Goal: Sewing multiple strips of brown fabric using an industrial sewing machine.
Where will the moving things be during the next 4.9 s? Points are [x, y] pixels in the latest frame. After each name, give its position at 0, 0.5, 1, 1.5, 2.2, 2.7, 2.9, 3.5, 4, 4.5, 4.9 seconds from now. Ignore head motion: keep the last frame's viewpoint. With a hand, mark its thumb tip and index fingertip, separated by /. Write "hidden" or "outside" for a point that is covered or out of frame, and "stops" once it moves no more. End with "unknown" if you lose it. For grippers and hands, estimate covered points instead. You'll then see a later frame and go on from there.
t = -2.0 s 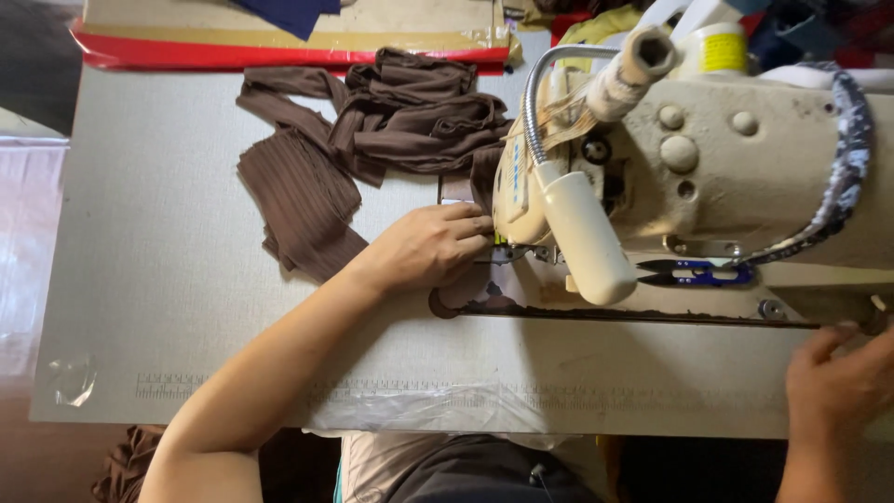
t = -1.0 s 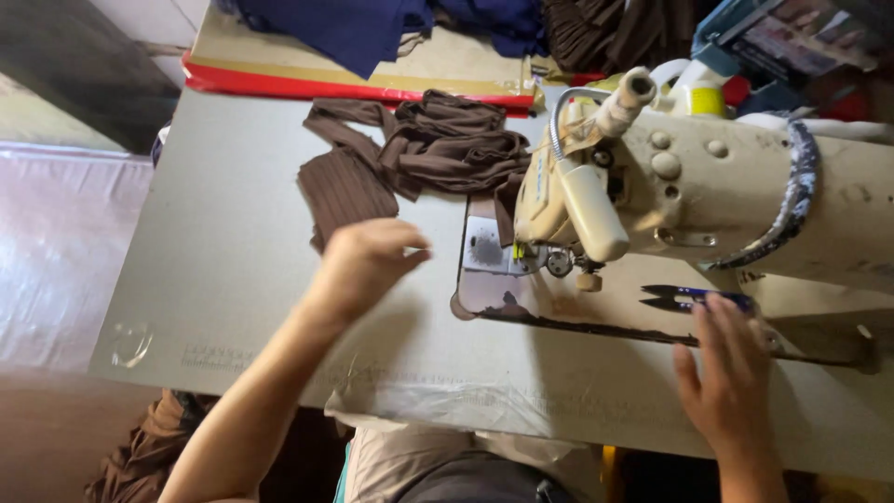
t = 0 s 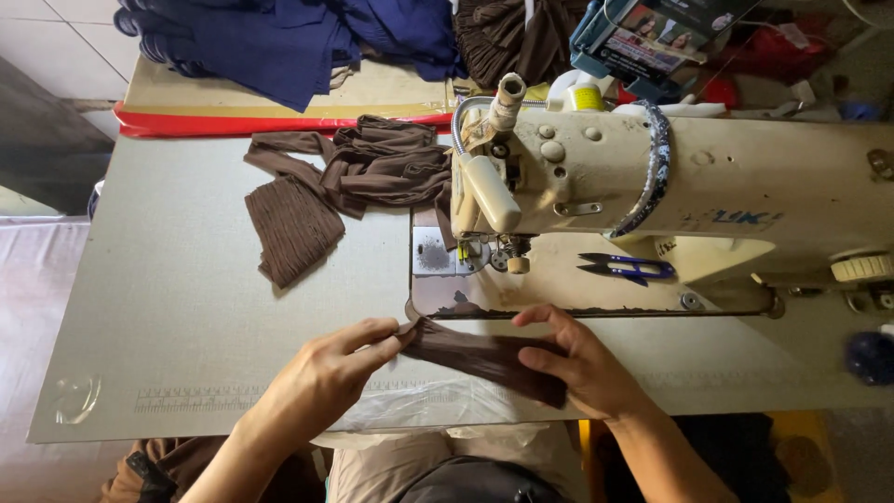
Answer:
brown ribbed fabric strip: [482, 359] [490, 385] [477, 329] [452, 341] [458, 341] [469, 343] [468, 341] [461, 345] [454, 337] [451, 338] [454, 330]
left hand: [374, 358]/[402, 341] [406, 407]/[384, 405] [389, 327]/[398, 318] [395, 353]/[394, 345] [408, 323]/[397, 318] [448, 288]/[437, 268] [444, 280]/[436, 268] [446, 276]/[453, 269] [448, 285]/[453, 274] [448, 294]/[460, 268] [449, 289]/[463, 263]
right hand: [524, 362]/[515, 326] [576, 370]/[562, 352] [534, 352]/[536, 337] [523, 358]/[526, 350] [503, 387]/[491, 366] [452, 333]/[449, 305] [451, 329]/[449, 304] [445, 333]/[452, 284] [445, 307]/[450, 269] [597, 301]/[604, 286] [741, 323]/[736, 287]

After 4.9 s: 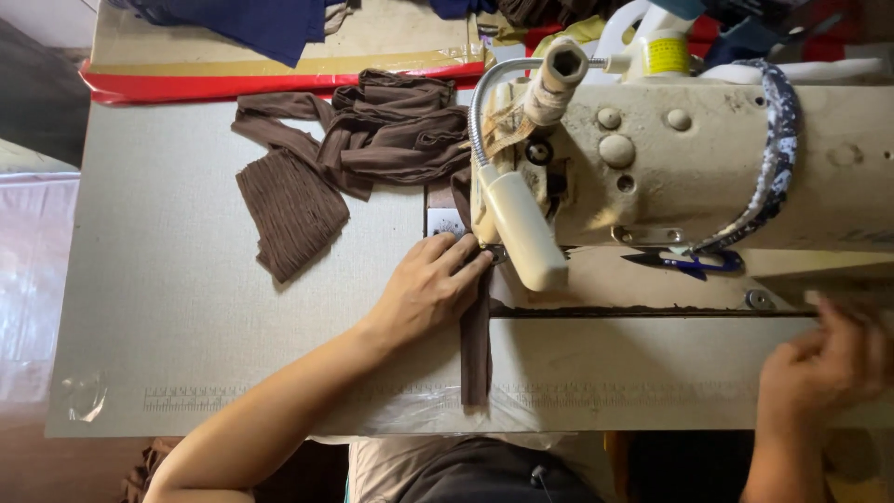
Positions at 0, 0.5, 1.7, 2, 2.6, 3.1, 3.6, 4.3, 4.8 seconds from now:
brown ribbed fabric strip: [475, 321] [468, 326] [466, 274] [471, 266] [475, 270] [471, 262] [458, 213] [451, 200] [453, 193]
left hand: [471, 276]/[488, 247] [472, 271]/[452, 275] [459, 332]/[460, 320] [463, 343]/[476, 329] [475, 347]/[484, 332] [475, 313]/[484, 291] [472, 250]/[472, 217] [460, 254]/[470, 244] [464, 240]/[475, 232]
right hand: [834, 340]/[838, 297] [467, 362]/[476, 309] [516, 364]/[506, 343] [505, 375]/[486, 334] [498, 371]/[490, 347] [491, 365]/[478, 335] [511, 296]/[481, 269] [835, 331]/[880, 296] [844, 331]/[872, 301]

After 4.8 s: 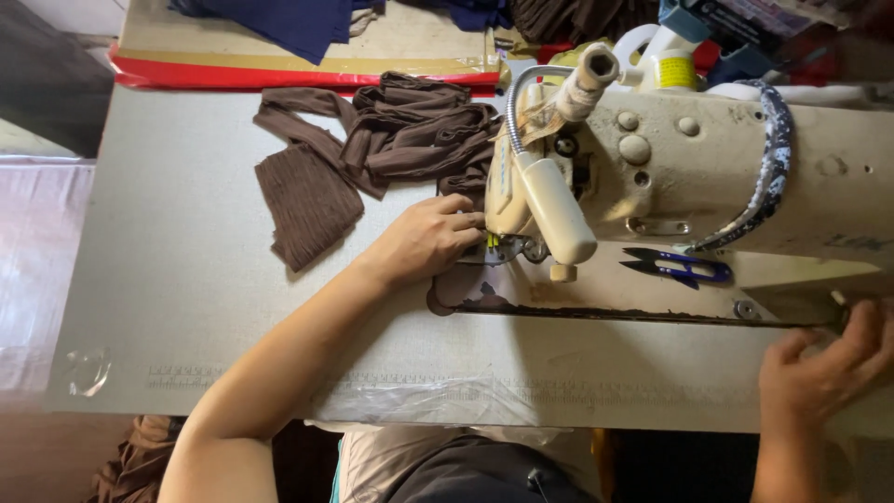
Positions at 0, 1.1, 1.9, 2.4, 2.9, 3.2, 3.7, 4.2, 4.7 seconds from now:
brown ribbed fabric strip: hidden [290, 201] [296, 198] [443, 417] [477, 397] [507, 446] [499, 413] [505, 471] [496, 418]
stack of brown fabric strips: [309, 205] [322, 280] [273, 281] stops
left hand: [473, 238]/[483, 231] [325, 322]/[325, 299] [288, 209]/[255, 209] [439, 402]/[443, 394] [437, 397]/[456, 312] [477, 470]/[484, 455] [443, 405]/[451, 396] [489, 485]/[492, 489] [423, 398]/[433, 391]
right hand: [827, 336]/[853, 306] [785, 326]/[804, 304] [791, 326]/[798, 307] [459, 435]/[492, 364] [480, 424]/[476, 416] [522, 468]/[548, 454] [553, 453]/[550, 424] [542, 484]/[530, 461] [563, 428]/[566, 414]

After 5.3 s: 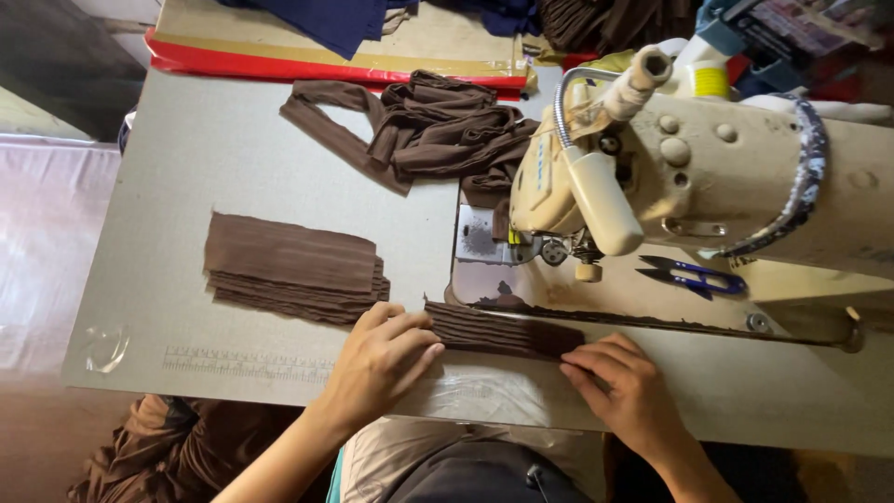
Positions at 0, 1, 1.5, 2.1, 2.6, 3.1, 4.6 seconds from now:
brown ribbed fabric strip: [503, 334] [499, 329] [492, 335] [488, 318] [482, 316] [495, 315] [495, 307]
left hand: [439, 348]/[436, 342] [427, 311]/[423, 294] [486, 249]/[486, 245] [494, 240]/[499, 198] [484, 227]/[496, 206] [485, 267]/[509, 241] [487, 256]/[486, 257]
right hand: [565, 375]/[564, 361] [565, 345]/[561, 325] [490, 318]/[492, 279] [486, 309]/[496, 260] [492, 302]/[499, 260] [795, 319]/[840, 300] [483, 354]/[501, 298]

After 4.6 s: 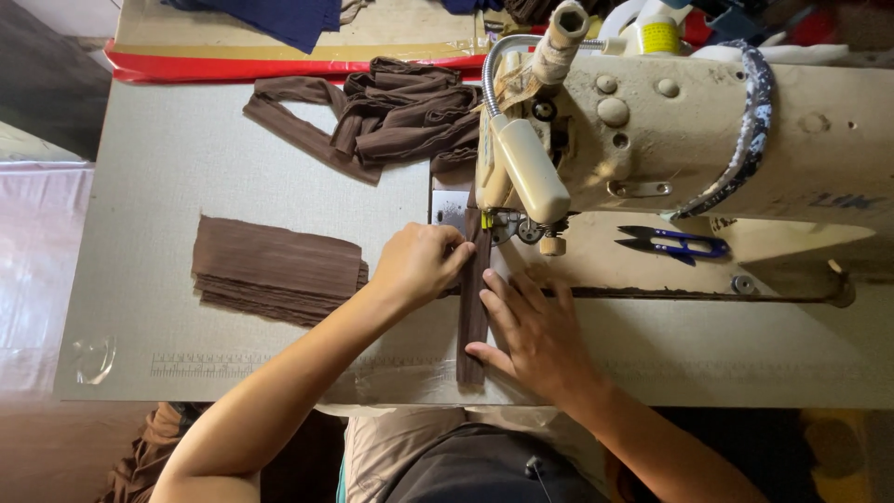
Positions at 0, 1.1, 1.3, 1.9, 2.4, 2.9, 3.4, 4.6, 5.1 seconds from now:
brown ribbed fabric strip: [475, 296] [478, 247] [477, 250] [474, 247] [479, 246] [482, 240] [457, 184] [460, 177] [457, 169]
left hand: [464, 245]/[465, 247] [472, 321]/[475, 310] [462, 324]/[472, 310] [463, 316]/[463, 310] [472, 320]/[480, 308] [476, 284]/[478, 264] [475, 224]/[475, 217] [468, 235]/[483, 221] [466, 232]/[482, 216]
right hand: [465, 344]/[480, 287] [528, 341]/[517, 320] [514, 348]/[506, 327] [504, 345]/[492, 311] [515, 343]/[491, 313] [506, 325]/[475, 303] [509, 254]/[486, 237] [830, 288]/[874, 254] [832, 296]/[808, 288]

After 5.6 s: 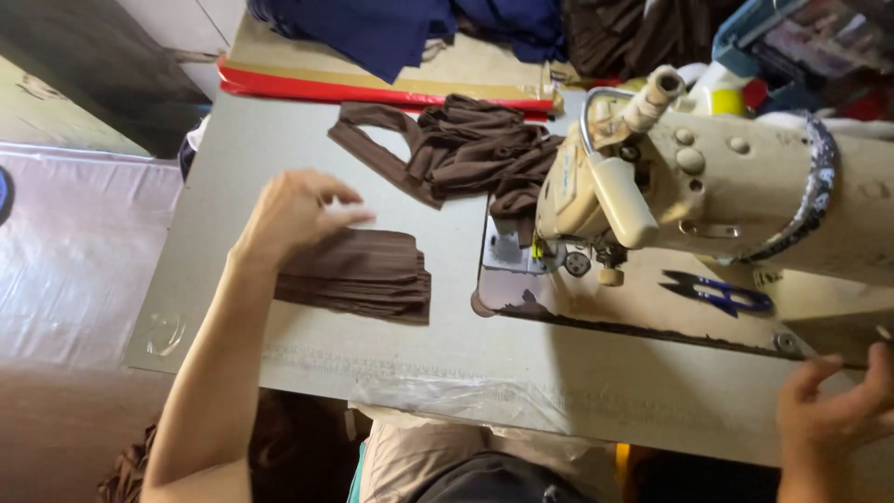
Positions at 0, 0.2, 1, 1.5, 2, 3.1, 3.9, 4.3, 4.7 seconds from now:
brown ribbed fabric strip: [346, 256] [342, 258] [523, 370] [543, 314] [531, 342] [539, 346] [511, 337] stops
left hand: [374, 216]/[359, 210] [360, 240]/[350, 236] [468, 343]/[466, 341] [465, 316]/[482, 310] [475, 337]/[472, 334] [482, 316]/[468, 311] [508, 260]/[488, 273] [507, 261]/[505, 266] [520, 273]/[515, 243]
right hand: [833, 358]/[870, 348] [685, 368]/[699, 356] [568, 397]/[566, 386] [591, 347]/[586, 330] [597, 378]/[596, 363] [596, 379]/[591, 356] [508, 337]/[507, 306] [513, 325]/[511, 301] [514, 322]/[512, 302]

